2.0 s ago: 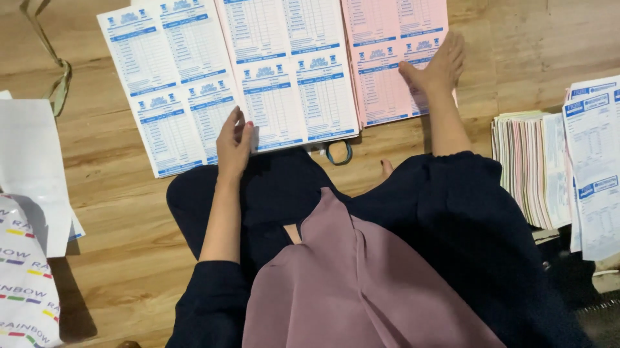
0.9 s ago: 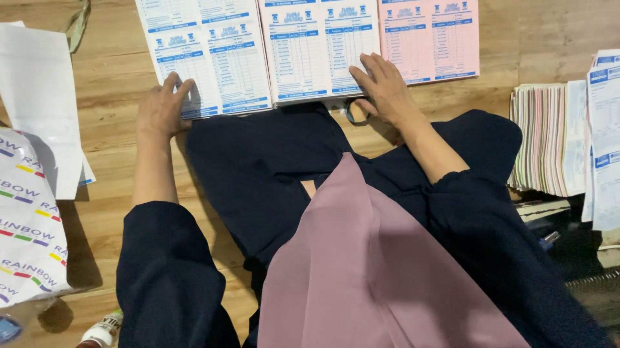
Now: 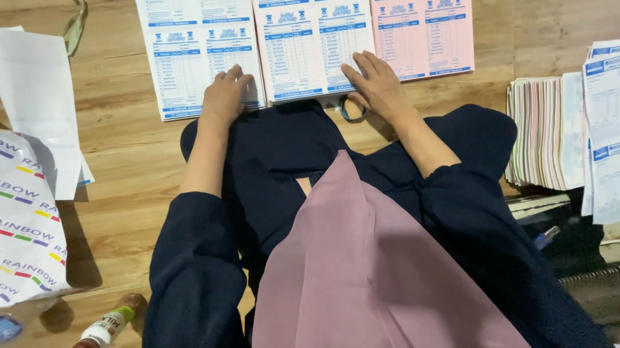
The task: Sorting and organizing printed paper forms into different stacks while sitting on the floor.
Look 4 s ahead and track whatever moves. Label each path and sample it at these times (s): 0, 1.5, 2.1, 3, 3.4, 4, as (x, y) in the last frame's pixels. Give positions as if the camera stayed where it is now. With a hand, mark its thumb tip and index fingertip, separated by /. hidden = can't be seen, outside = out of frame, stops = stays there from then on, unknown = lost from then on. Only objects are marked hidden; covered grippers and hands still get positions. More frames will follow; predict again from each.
pink printed form sheet: (421, 21) (421, 21) (421, 21) (421, 19) (420, 23) (325, 8)
white printed form sheet: (201, 39) (201, 39) (201, 39) (202, 32) (202, 32) (179, 16)
left hand: (235, 103)/(247, 81) (332, 128)/(332, 120) (310, 99)/(298, 63) (194, 107)/(194, 104) (198, 106)/(190, 107) (155, 76)/(153, 36)
right hand: (351, 94)/(344, 67) (352, 118)/(357, 109) (349, 87)/(356, 49) (423, 63)/(437, 55) (438, 63)/(445, 69) (318, 34)/(308, 30)

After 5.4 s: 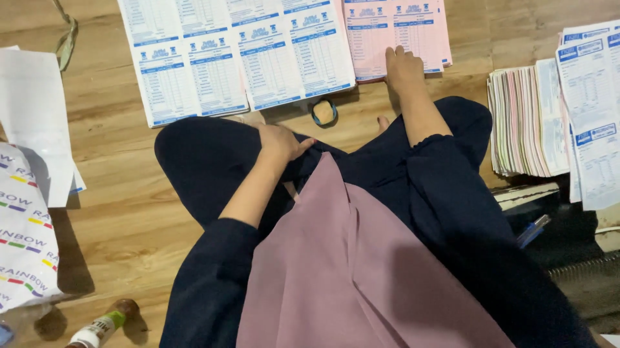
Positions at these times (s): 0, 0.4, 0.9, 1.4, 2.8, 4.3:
white printed form sheet: (289, 37) (289, 37) (278, 35) (260, 27) hidden hidden
pink printed form sheet: (394, 24) (394, 24) (394, 23) (394, 17) (282, 33) (311, 71)
white printed form sheet: (184, 43) (184, 43) (184, 43) (184, 43) (184, 43) (279, 11)
left hand: (317, 142)/(283, 151) (315, 143)/(288, 156) (245, 112)/(237, 110) (190, 60)/(178, 45) (189, 116)/(186, 85) (269, 41)/(279, 20)
right hand: (393, 71)/(390, 56) (396, 67)/(390, 57) (405, 67)/(400, 70) (401, 71)/(403, 69) (288, 77)/(275, 67) (394, 60)/(412, 59)

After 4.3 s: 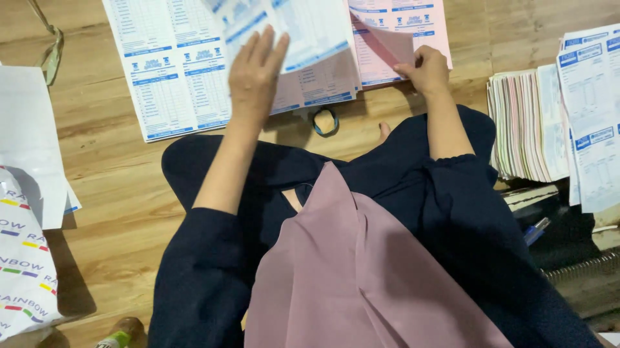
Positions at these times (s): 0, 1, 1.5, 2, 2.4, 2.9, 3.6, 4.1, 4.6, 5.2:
pink printed form sheet: (397, 27) (296, 40) (292, 35) (292, 35) (292, 35) hidden hidden hidden hidden hidden
white printed form sheet: (174, 53) (174, 53) (174, 48) (173, 50) (102, 11) (295, 31) hidden hidden hidden hidden
pink printed form sheet: hidden (397, 26) (397, 26) (398, 25) (391, 24) (389, 3) (294, 30) stops
white printed form sheet: hidden hidden hidden hidden (173, 49) (173, 49) (173, 49) (172, 47) (120, 42) (199, 2)
left hand: (270, 54)/(281, 35) (182, 137)/(182, 106) (181, 127)/(179, 126) (175, 124)/(161, 118) (83, 46)/outside (293, 82)/(303, 65) (184, 135)/(177, 105) (179, 124)/(173, 123) (105, 84)/(98, 91) outside
right hand: (395, 66)/(414, 66) (283, 102)/(274, 86) (385, 87)/(393, 57) (392, 75)/(399, 76) (400, 51)/(409, 60) (403, 22)/outside (294, 87)/(291, 62) (397, 75)/(396, 69) (384, 69)/(401, 67) (397, 73)/(404, 72)

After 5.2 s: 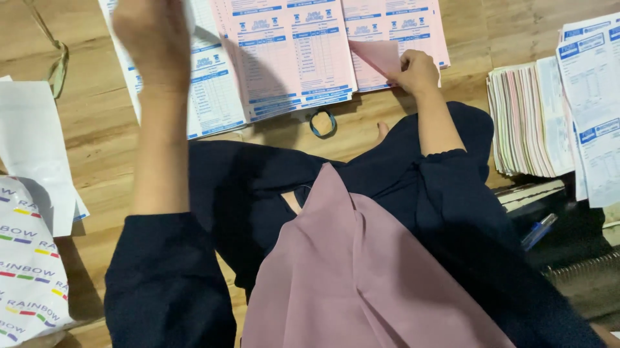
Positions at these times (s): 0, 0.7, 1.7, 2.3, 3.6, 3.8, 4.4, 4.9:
white printed form sheet: (189, 17) (255, 46) hidden hidden hidden hidden hidden hidden
pink printed form sheet: (392, 29) outside (293, 30) (293, 30) hidden hidden hidden hidden
white printed form sheet: (201, 72) (201, 72) (170, 57) (156, 64) (283, 29) (283, 29) (283, 29) hidden
pink printed form sheet: hidden (401, 16) (401, 16) (395, 25) (391, 32) (393, 27) outside (282, 18)
white printed form sheet: hidden hidden hidden (199, 74) (199, 74) (199, 74) (155, 52) (163, 51)
left hand: outside (304, 104)/(303, 86) (174, 137)/(172, 135) (133, 112)/(126, 127) (266, 89)/(253, 62) (195, 128)/(182, 83) (181, 140)/(180, 136) (180, 131)/(174, 126)
right hand: (393, 74)/(400, 72) (307, 50)/(298, 37) (390, 79)/(388, 70) (399, 79)/(395, 79) (386, 67)/(400, 72) (391, 69)/(398, 78) (381, 6)/outside (274, 103)/(267, 92)

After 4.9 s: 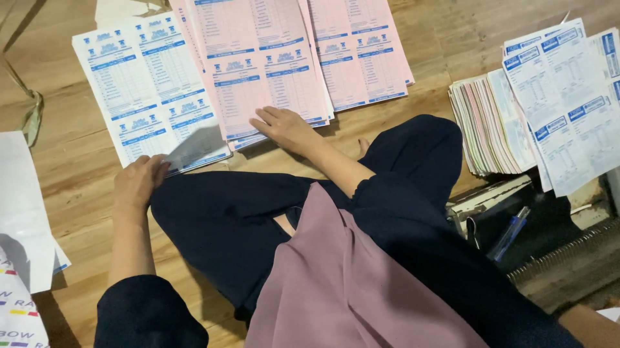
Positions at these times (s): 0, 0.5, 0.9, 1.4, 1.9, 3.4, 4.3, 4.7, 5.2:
white printed form sheet: (153, 95) (97, 69) (249, 27) (263, 58) (252, 71) (252, 71) hidden hidden hidden
pink printed form sheet: (356, 41) (356, 41) (356, 41) (361, 49) (359, 50) (331, 38) (312, 107) hidden hidden
white printed form sheet: hidden (161, 97) (161, 97) (161, 97) (161, 97) (149, 108) (267, 64) (259, 72) (259, 72)
left hand: (167, 167)/(161, 162) (74, 119)/(70, 103) (241, 80)/(254, 59) (288, 128)/(278, 97) (164, 182)/(151, 144) (147, 164)/(150, 166) (261, 108)/(279, 90) (263, 120)/(255, 100) (162, 181)/(159, 154)
right hand: (259, 132)/(252, 122) (341, 106)/(347, 73) (360, 103)/(354, 104) (353, 105)/(350, 91) (367, 87)/(365, 89) (248, 49)/(233, 50) (350, 94)/(350, 66) (360, 96)/(360, 99) (359, 95)/(362, 91)

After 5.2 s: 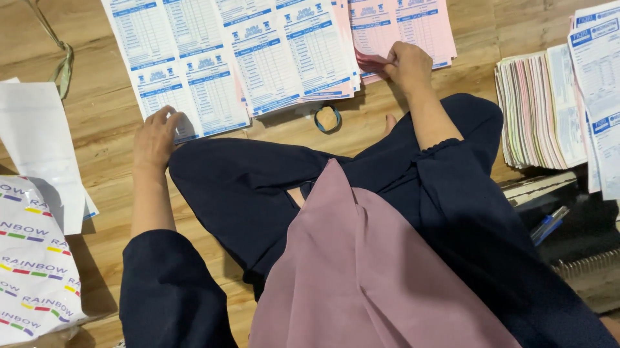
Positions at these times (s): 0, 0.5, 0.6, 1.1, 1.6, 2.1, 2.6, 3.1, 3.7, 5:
pink printed form sheet: (400, 21) (397, 23) (390, 23) (415, 18) (358, 17) (278, 37) hidden hidden hidden hidden
white printed form sheet: (176, 58) (175, 60) (175, 59) (173, 63) (167, 56) (96, 31) (282, 27) stops
left hand: (181, 143)/(179, 116) (183, 134)/(182, 134) (180, 138)/(177, 137) (192, 132)/(173, 136) (181, 126)/(174, 124) (87, 67)/(68, 34) (284, 91)/(298, 70) (230, 89)/(176, 58) (238, 90)/(205, 81) (245, 69)/(218, 58)
right hand: (390, 67)/(393, 63) (387, 60)/(394, 63) (400, 50)/(406, 54) (435, 13)/(433, 21) outside (277, 85)/(265, 82) (368, 46)/(368, 33) (385, 43)/(388, 27) (385, 47)/(391, 26) (345, 76)/(350, 47)

